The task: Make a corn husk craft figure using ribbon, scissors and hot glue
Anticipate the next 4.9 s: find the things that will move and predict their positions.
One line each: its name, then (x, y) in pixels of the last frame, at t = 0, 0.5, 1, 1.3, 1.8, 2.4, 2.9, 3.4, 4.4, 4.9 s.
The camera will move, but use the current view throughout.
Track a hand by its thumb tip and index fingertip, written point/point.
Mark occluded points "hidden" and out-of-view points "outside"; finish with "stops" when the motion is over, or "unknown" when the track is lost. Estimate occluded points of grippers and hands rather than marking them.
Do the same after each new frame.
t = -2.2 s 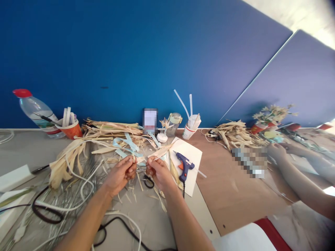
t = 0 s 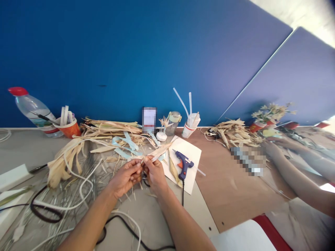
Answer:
right hand: (145, 158)/(144, 161) (145, 158)/(145, 161) (148, 163)/(145, 156) (147, 162)/(148, 156) (148, 162)/(149, 162) (146, 163)/(147, 165) (154, 159)/(155, 157) (144, 163)/(144, 163) (150, 157)/(151, 162) (145, 161)/(144, 164)

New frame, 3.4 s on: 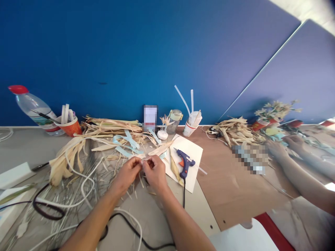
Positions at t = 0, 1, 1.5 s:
right hand: (145, 161)/(144, 162) (151, 155)/(152, 160) (146, 159)/(145, 162)

